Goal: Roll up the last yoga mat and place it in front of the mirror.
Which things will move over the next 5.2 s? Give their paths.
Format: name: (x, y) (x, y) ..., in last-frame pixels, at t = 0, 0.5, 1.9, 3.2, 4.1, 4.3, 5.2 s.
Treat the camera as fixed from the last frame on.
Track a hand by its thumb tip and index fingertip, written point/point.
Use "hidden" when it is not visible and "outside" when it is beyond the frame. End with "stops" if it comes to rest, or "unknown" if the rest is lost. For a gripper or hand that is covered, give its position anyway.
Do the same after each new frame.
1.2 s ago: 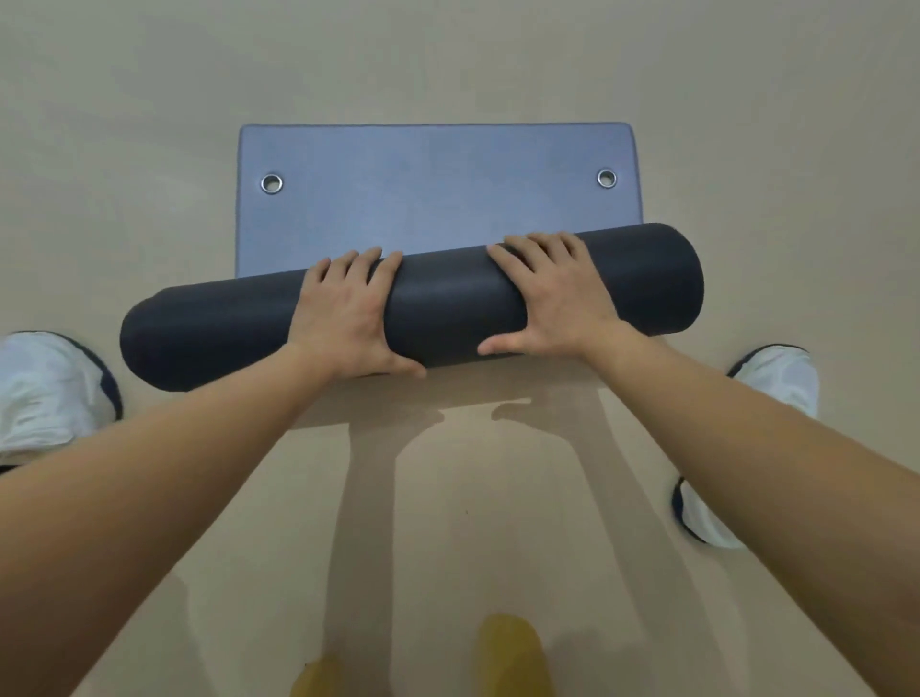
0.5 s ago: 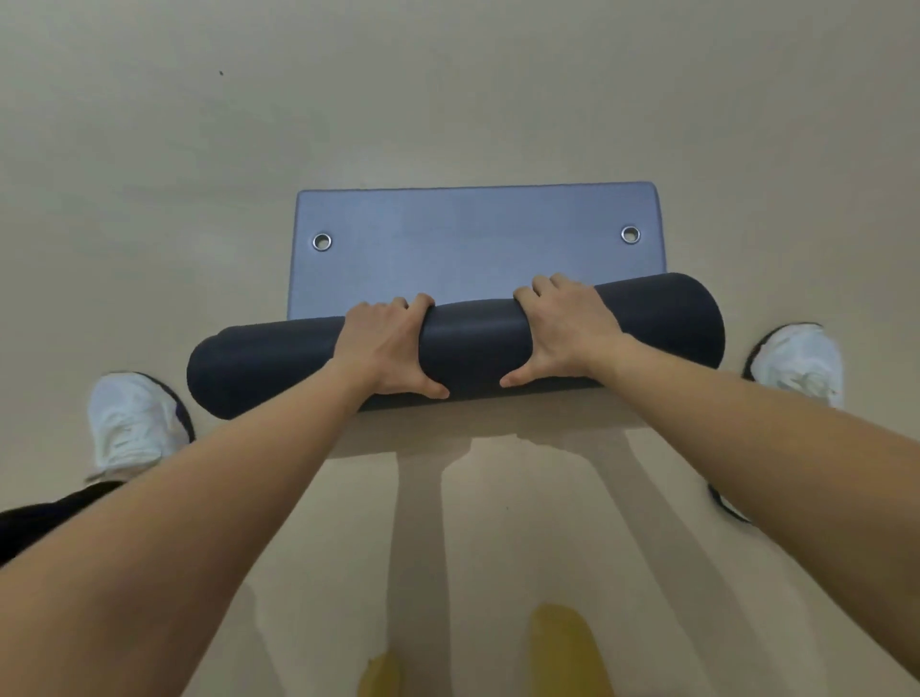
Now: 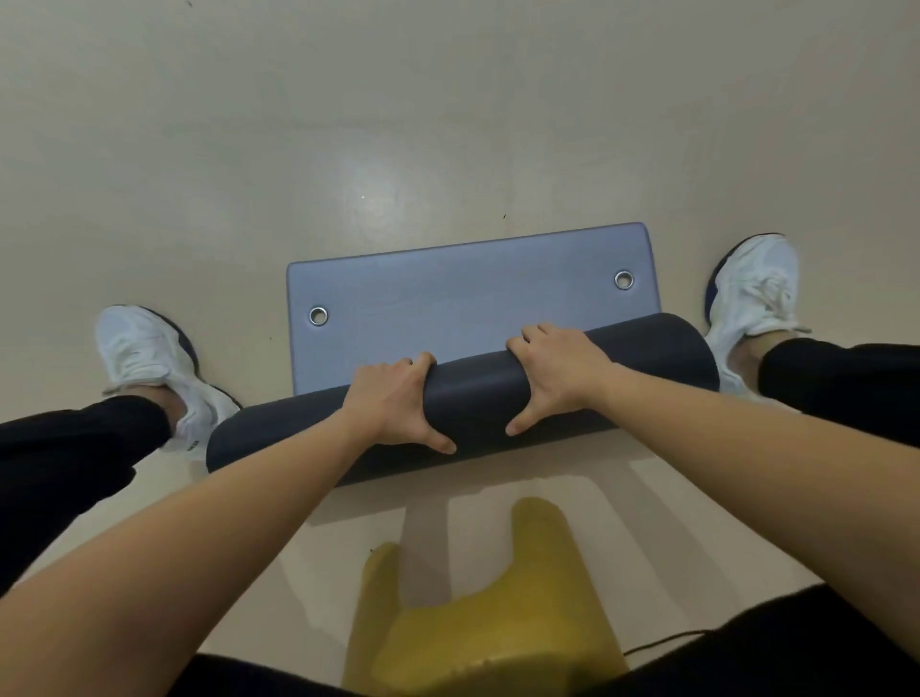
black and blue-gray yoga mat: (467, 381) (461, 335) (415, 232) (363, 195) (313, 276) (409, 311) outside
left hand: (459, 446)/(430, 374) (427, 316)/(390, 280) (347, 289)/(314, 224) (198, 216)/outside unknown
right hand: (502, 430)/(513, 353) (482, 382)/(492, 324) (382, 279)/(372, 200) (366, 242)/(372, 97) unknown

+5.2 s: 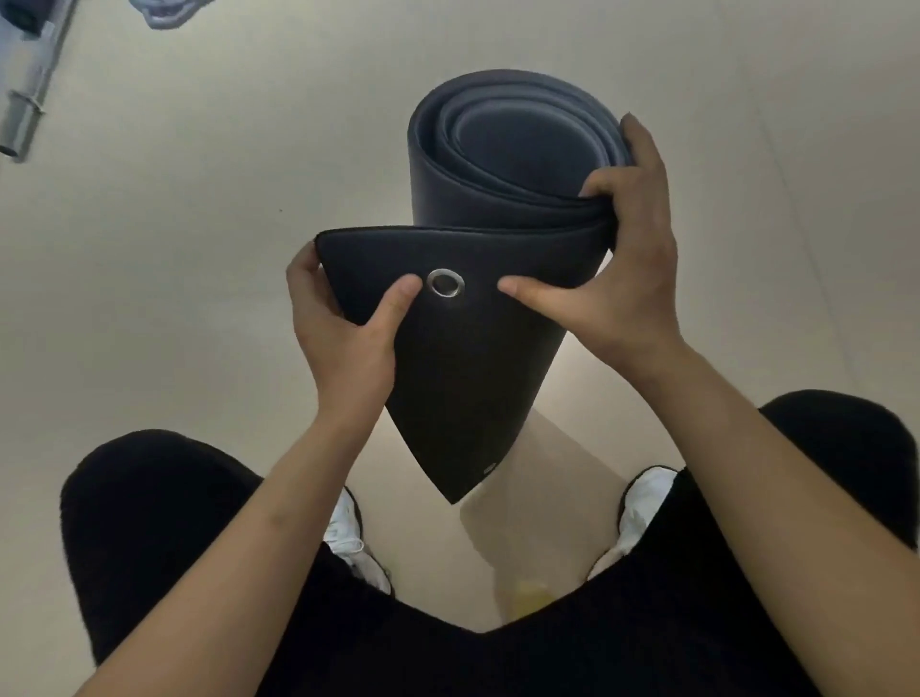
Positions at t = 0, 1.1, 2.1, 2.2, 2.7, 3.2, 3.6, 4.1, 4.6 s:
black and blue-gray yoga mat: (489, 273) (531, 237) outside outside hidden outside outside outside outside
left hand: (409, 279)/(333, 246) (504, 229)/(427, 268) outside unknown
right hand: (506, 273)/(576, 205) (566, 414)/(559, 334) outside unknown

